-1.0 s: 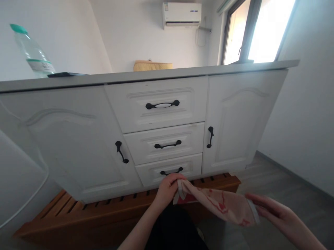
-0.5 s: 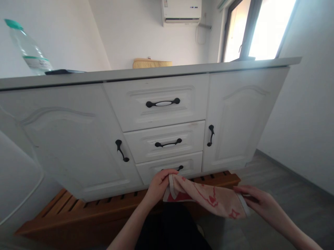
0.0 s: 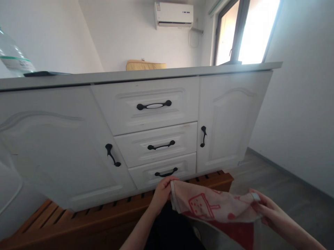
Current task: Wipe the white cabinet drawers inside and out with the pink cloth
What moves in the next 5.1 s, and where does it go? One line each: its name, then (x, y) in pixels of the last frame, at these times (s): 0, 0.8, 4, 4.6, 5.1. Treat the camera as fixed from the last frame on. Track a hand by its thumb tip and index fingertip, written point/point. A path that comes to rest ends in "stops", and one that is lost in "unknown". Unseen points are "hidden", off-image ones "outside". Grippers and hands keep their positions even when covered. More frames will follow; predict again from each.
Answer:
pink patterned cloth: (217, 210) (226, 215) (230, 197) (226, 202) (213, 221)
left hand: (174, 183)/(177, 179) (180, 178)/(181, 174) (203, 185)/(207, 181) (220, 197)/(225, 194) (212, 206)/(220, 217)
right hand: (249, 199)/(245, 202) (262, 243)/(274, 230) unknown

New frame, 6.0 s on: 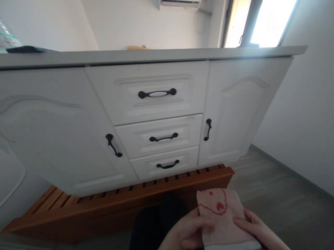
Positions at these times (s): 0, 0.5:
left hand: (216, 228)/(221, 208) (212, 212)/(213, 206)

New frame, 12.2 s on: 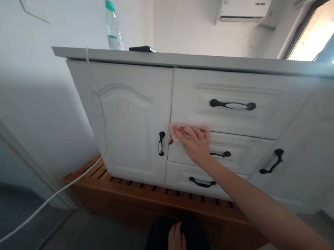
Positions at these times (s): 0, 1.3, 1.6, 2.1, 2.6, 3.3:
pink patterned cloth: (188, 132) (227, 141) (255, 154) (220, 178) (211, 151) (184, 140)
right hand: (185, 138)/(177, 130) (229, 148)/(218, 150) (253, 160)/(242, 158) (229, 179)/(219, 172) (215, 154)/(205, 147) (186, 147)/(178, 140)

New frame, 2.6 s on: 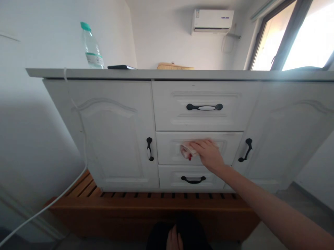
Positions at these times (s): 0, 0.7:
pink patterned cloth: (194, 149) (169, 143)
right hand: (198, 151)/(189, 146) (172, 149)/(164, 144)

